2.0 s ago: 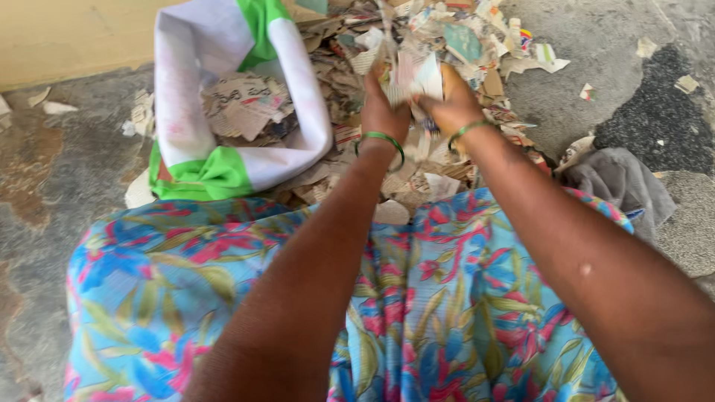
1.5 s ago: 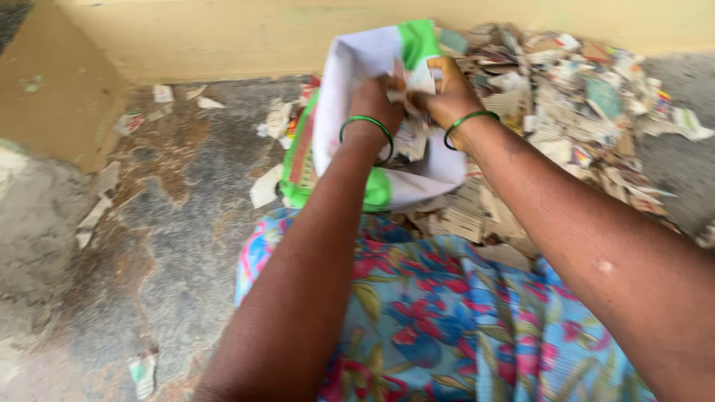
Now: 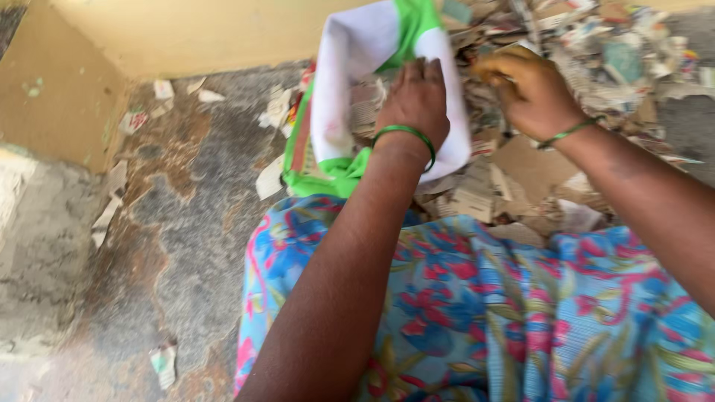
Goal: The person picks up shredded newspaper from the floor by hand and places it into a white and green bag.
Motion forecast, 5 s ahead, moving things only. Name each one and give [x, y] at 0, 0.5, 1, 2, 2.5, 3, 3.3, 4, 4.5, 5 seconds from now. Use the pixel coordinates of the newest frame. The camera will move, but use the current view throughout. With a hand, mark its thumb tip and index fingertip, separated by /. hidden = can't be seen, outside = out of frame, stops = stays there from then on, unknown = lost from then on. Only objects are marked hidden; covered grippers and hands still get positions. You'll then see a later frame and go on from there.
brown paper piece with newspaper scraps: [531, 168] [531, 168] [539, 150] [560, 155] [549, 121] [554, 123] [556, 126] [531, 80] [397, 89] [405, 84]
left hand: [433, 96]/[433, 61] [548, 196]/[519, 136] [560, 202]/[527, 136] [559, 174]/[564, 142] [552, 135]/[536, 128] [549, 139]/[527, 139] [543, 147]/[523, 108] [510, 89]/[498, 58] [363, 84]/[323, 27] [379, 54]/[347, 31]
right hand: [496, 81]/[481, 67] [589, 133]/[584, 127] [554, 167]/[578, 136] [567, 169]/[572, 152] [576, 139]/[593, 115] [588, 138]/[586, 124] [587, 142]/[587, 126] [532, 89]/[535, 75] [384, 123]/[397, 103] [385, 97]/[409, 77]

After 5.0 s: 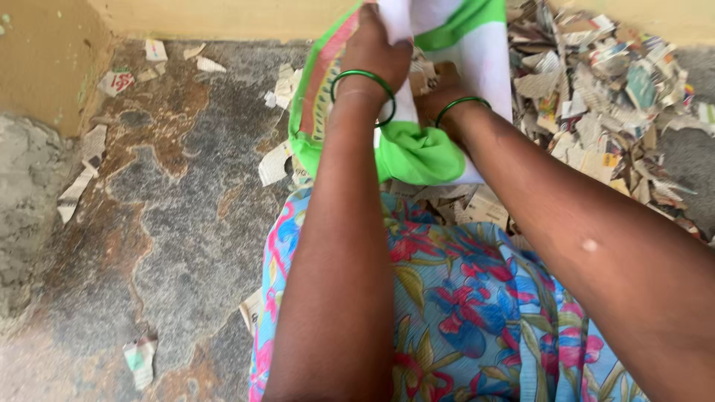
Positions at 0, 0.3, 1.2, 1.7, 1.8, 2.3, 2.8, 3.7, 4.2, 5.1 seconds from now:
white and green bag: [404, 92] [384, 79] [379, 111] [377, 99] stops
brown paper piece with newspaper scraps: [422, 76] [406, 84] [360, 107] stops
handful of newspaper scraps with red stripe: hidden hidden hidden hidden hidden hidden hidden [522, 145] [565, 111] [587, 127]
left hand: [405, 39]/[374, 9] [376, 20]/[355, 2] [302, 101]/[310, 66] [409, 90]/[388, 61] [400, 93]/[383, 76] [507, 48]/[513, 19] [537, 164]/[525, 113] [515, 161]/[512, 121] [564, 129]/[561, 94] [563, 145]/[555, 136]
right hand: [403, 86]/[428, 70] [384, 78]/[386, 65] [413, 88]/[428, 70] [391, 111]/[389, 85] [398, 114]/[391, 104] [522, 44]/[509, 40] [549, 148]/[553, 139] [524, 167]/[529, 139] [557, 137]/[568, 107] [599, 120]/[602, 106]

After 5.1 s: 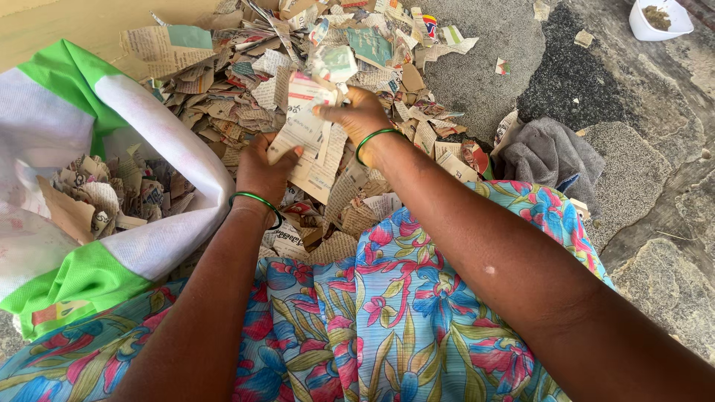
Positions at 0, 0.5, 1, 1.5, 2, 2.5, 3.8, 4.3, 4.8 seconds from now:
white and green bag: [106, 188] [106, 188] [106, 188] [106, 188] [106, 188] [106, 188] [112, 188] [82, 186] [82, 186]
handful of newspaper scraps with red stripe: [313, 121] [312, 126] [289, 137] [279, 132] [282, 130] [265, 107] hidden hidden [52, 173]
left hand: [299, 150]/[292, 141] [290, 146]/[280, 140] [286, 146]/[288, 146] [272, 137]/[278, 141] [286, 144]/[274, 133] [266, 133]/[240, 100] [56, 178]/[56, 165] [95, 194]/[85, 174] [167, 151]/[146, 112]
right hand: [317, 111]/[317, 92] [332, 85]/[335, 77] [296, 122]/[290, 111] [277, 135]/[286, 116] [291, 144]/[297, 118] [263, 128]/[261, 99] [79, 142]/[87, 128] [37, 133]/[23, 122] [323, 134]/[315, 125]

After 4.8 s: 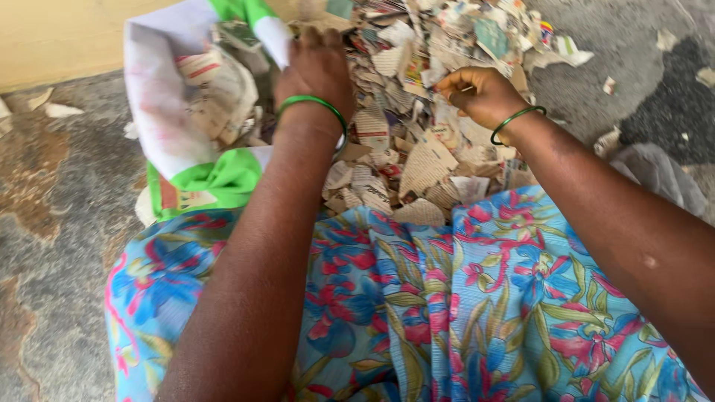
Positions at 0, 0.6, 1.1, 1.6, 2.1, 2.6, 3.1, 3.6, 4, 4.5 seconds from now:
handful of pale newspaper scraps: hidden [426, 135] [459, 105] [430, 115] [419, 102] [441, 93] [416, 97] [419, 97] [432, 92] [436, 94]
left hand: [334, 78]/[328, 42] [416, 157]/[403, 126] [427, 155]/[414, 122] [427, 154]/[409, 117] [408, 120]/[390, 91] [388, 105]/[380, 87] [386, 110]/[377, 101] [410, 105]/[400, 88] [422, 113]/[409, 108] [404, 99]/[403, 98]
right hand: [446, 97]/[440, 89] [425, 153]/[427, 120] [457, 123]/[473, 93] [424, 138]/[445, 82] [427, 111]/[443, 81] [455, 89]/[471, 66] [432, 101]/[438, 80] [420, 107]/[426, 90] [440, 87]/[440, 75] [437, 95]/[448, 76]

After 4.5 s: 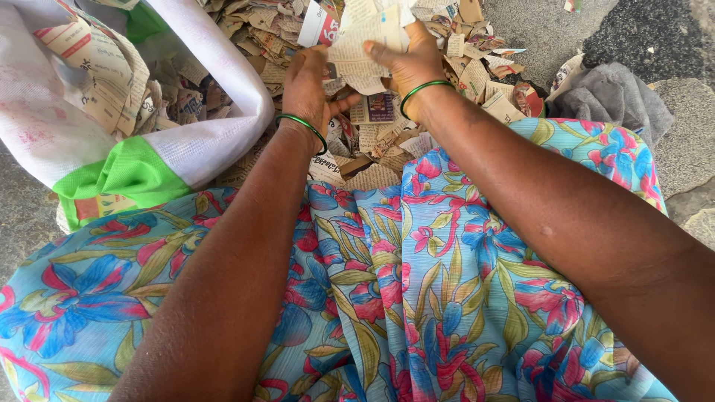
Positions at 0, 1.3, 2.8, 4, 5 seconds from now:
handful of pale newspaper scraps: [366, 42] [140, 4] hidden hidden hidden
right hand: [365, 43]/[379, 17] outside [296, 21]/[277, 18] [366, 117]/[372, 52] [370, 125]/[366, 93]

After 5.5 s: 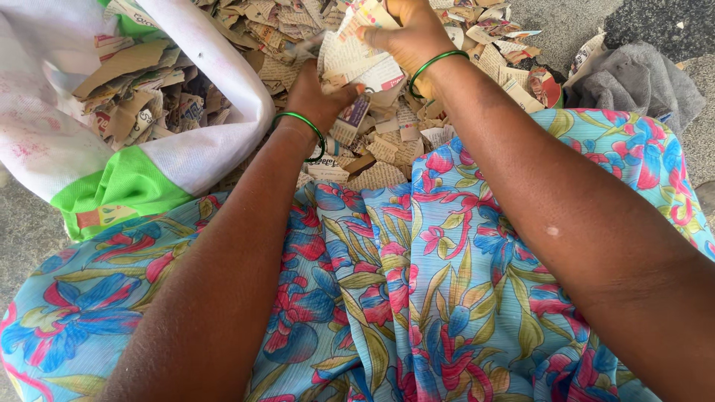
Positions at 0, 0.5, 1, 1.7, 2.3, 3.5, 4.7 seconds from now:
handful of colourful newspaper scraps: [357, 50] [344, 43] [336, 39] [339, 35] [343, 46] hidden [121, 60]
left hand: [360, 89]/[334, 66] [345, 80]/[314, 36] [345, 75]/[311, 27] [342, 65]/[332, 46] [339, 87]/[313, 59] [59, 37]/[28, 39] [310, 55]/[306, 21]
right hand: [360, 37]/[358, 23] [350, 61]/outside [349, 40]/[349, 17] [346, 36]/[355, 12] [341, 69]/[345, 59] [126, 47]/[115, 58] [374, 48]/[363, 33]

